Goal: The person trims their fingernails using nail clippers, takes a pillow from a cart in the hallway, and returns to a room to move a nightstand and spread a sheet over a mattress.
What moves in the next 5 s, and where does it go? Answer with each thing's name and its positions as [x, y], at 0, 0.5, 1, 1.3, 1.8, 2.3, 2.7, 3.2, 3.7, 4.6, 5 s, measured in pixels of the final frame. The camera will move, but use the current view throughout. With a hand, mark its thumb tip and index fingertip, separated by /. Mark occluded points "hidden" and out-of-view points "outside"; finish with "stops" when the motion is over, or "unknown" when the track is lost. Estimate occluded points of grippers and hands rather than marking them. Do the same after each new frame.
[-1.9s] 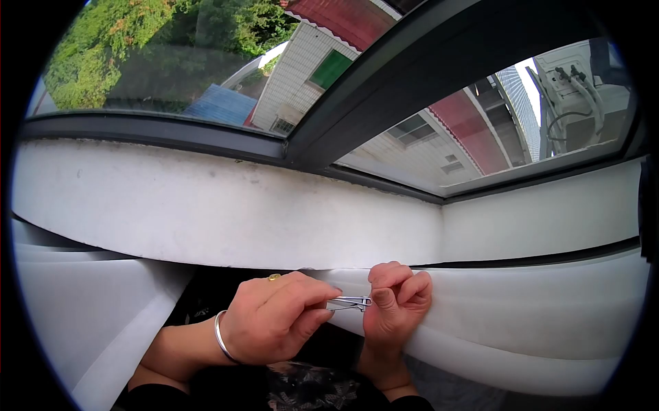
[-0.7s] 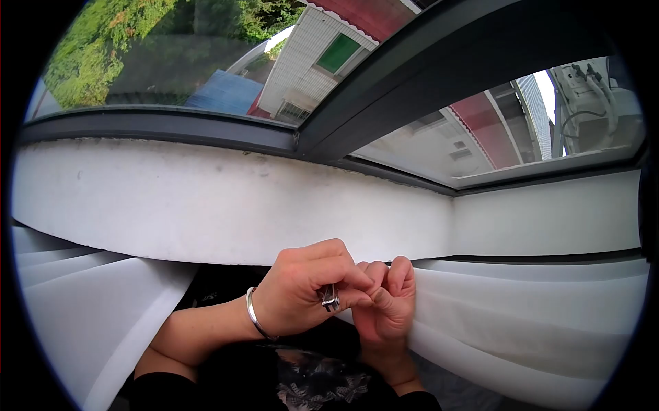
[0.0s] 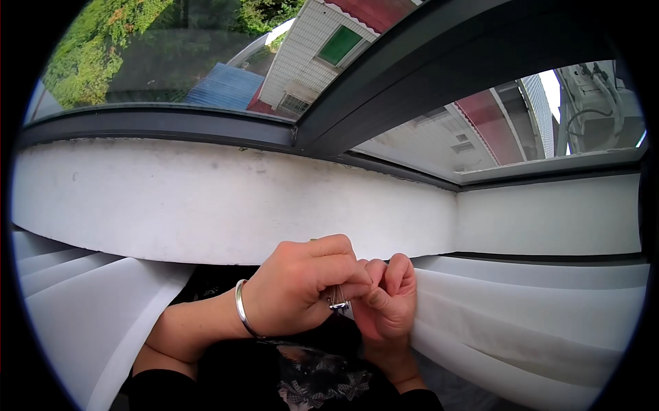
silver nail clippers: [338, 299] [325, 280] [325, 277] [316, 283] [322, 301] [323, 286] [294, 283] [291, 294] [294, 301] [348, 310] [351, 307]
left hand: [359, 290]/[361, 285] [361, 294]/[360, 286] [361, 294]/[361, 289] [356, 299]/[360, 288] [359, 302]/[367, 291] [329, 299]/[330, 256] [289, 295]/[296, 277] [293, 312]/[302, 304] [291, 325]/[298, 297] [313, 313]/[322, 295] [318, 313]/[328, 296]
right hand: [372, 294]/[393, 291] [374, 294]/[388, 290] [375, 297]/[388, 292] [376, 290]/[387, 285] [379, 301]/[390, 286] [381, 302]/[395, 291] [377, 299]/[391, 291] [378, 305]/[392, 302] [372, 317]/[392, 312] [368, 311]/[396, 314] [367, 307]/[396, 314]

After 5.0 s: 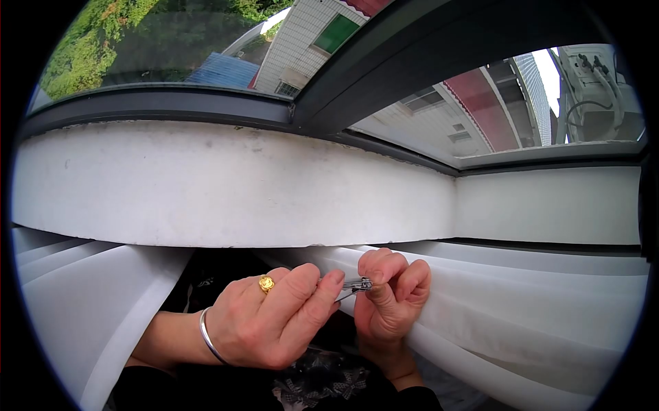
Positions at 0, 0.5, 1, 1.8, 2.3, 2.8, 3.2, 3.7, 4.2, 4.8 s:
silver nail clippers: [353, 286] [355, 281] [359, 283] [359, 290] [341, 287] [315, 248] [321, 270] [323, 269] [323, 264] [318, 263]
left hand: [318, 294]/[328, 273] [322, 297]/[328, 271] [331, 299]/[334, 277] [325, 302]/[337, 285] [314, 292]/[326, 271] [311, 274]/[327, 241] [365, 290]/[358, 272] [365, 283]/[367, 270] [365, 276]/[367, 262] [359, 276]/[362, 264]
right hand: [370, 286]/[400, 294] [369, 280]/[401, 296] [370, 280]/[400, 302] [369, 285]/[398, 308] [388, 284]/[408, 289] [387, 284]/[401, 285] [366, 287]/[386, 289] [370, 278]/[383, 281] [369, 268]/[378, 276] [365, 268]/[373, 271]

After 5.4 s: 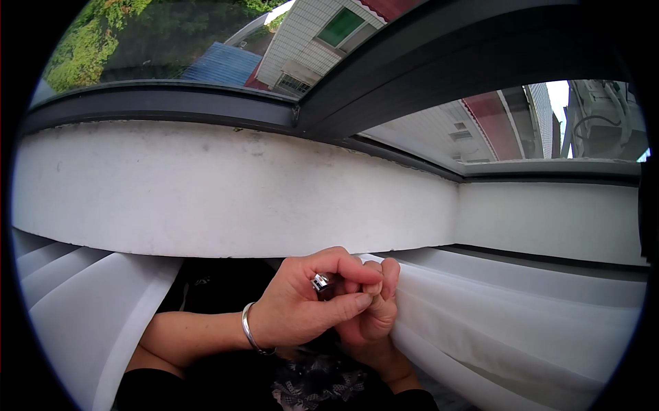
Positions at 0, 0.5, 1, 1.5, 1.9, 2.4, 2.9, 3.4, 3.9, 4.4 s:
silver nail clippers: [322, 285] [306, 278] [340, 297] [336, 309] [340, 308] [352, 310] [357, 302] [356, 291] stops
left hand: [363, 300]/[370, 286] [301, 282]/[320, 249] [315, 302]/[330, 281] [320, 309]/[333, 289] [333, 324]/[325, 295] [332, 316]/[329, 304] [335, 312]/[332, 299] [334, 303]/[330, 288] stops
right hand: [374, 293]/[378, 292] [379, 293]/[388, 294] [383, 295]/[390, 292] [385, 305]/[392, 292] [384, 308]/[391, 295] [374, 305]/[398, 299] [374, 301]/[400, 298] [371, 292]/[399, 296] stops

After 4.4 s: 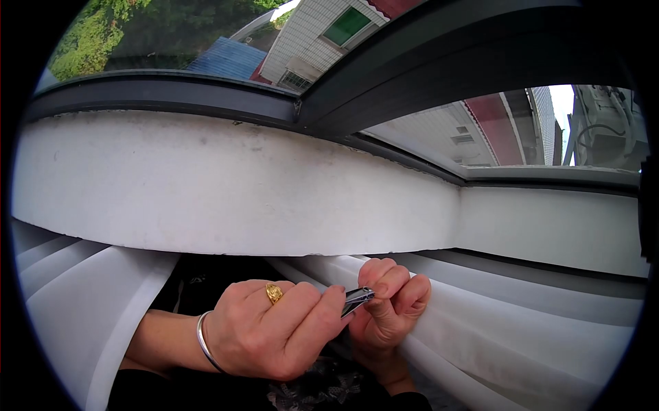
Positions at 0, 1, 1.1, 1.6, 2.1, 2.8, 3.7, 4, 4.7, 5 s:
silver nail clippers: [356, 298] [358, 309] [359, 311] [362, 309] [361, 306] [351, 312] [355, 309] [355, 308] [359, 315] [358, 309]
left hand: [330, 311]/[327, 293] [334, 322]/[328, 305] [335, 323]/[330, 307] [339, 319]/[330, 305] [340, 316]/[335, 303] [332, 319]/[330, 303] [329, 319]/[325, 302] [332, 318]/[328, 304] [335, 322]/[330, 309] [329, 318]/[327, 304]

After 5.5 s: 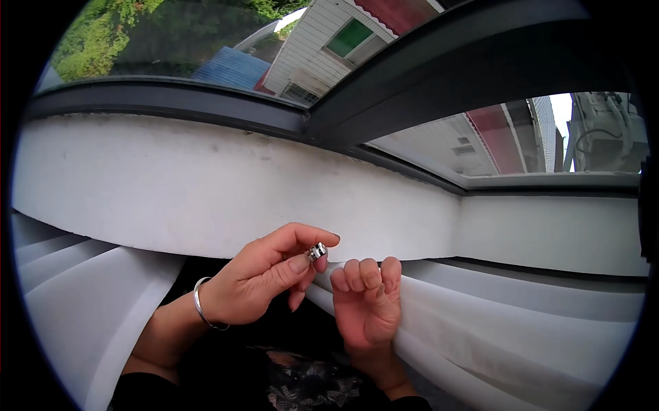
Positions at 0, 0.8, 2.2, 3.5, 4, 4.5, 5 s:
silver nail clippers: [315, 254] [309, 264] [308, 253] [302, 287] [315, 315] [318, 314] [282, 254]
left hand: [312, 263]/[329, 245] [351, 285]/[355, 258] [352, 270]/[357, 246] [325, 282]/[321, 274] [299, 290]/[308, 286] [299, 297]/[297, 294] [313, 257]/[330, 237]
right hand: [384, 286]/[387, 289] [353, 282]/[371, 283] [355, 268]/[371, 271] [345, 278]/[369, 287] [329, 290]/[365, 301] [324, 291]/[359, 301] [350, 279]/[371, 280]

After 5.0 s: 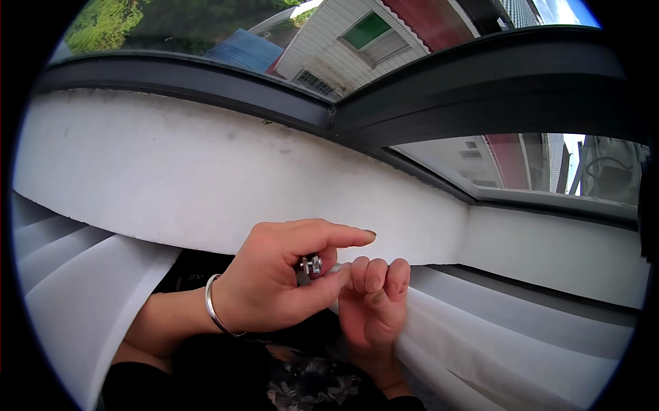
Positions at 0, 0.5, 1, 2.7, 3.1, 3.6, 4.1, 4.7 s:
silver nail clippers: [309, 267] [320, 268] [303, 283] [296, 328] [269, 337] [283, 307] [332, 324] [340, 325]
left hand: [341, 272]/[363, 253] [313, 286]/[334, 254] [293, 288]/[310, 274] [292, 346]/[293, 320] [264, 345]/[276, 326] [263, 328]/[278, 297] [306, 333]/[326, 310] [314, 339]/[331, 318]
right hand: [374, 293]/[391, 293] [377, 290]/[391, 288] [376, 305]/[392, 300] [401, 348]/[406, 340] unknown

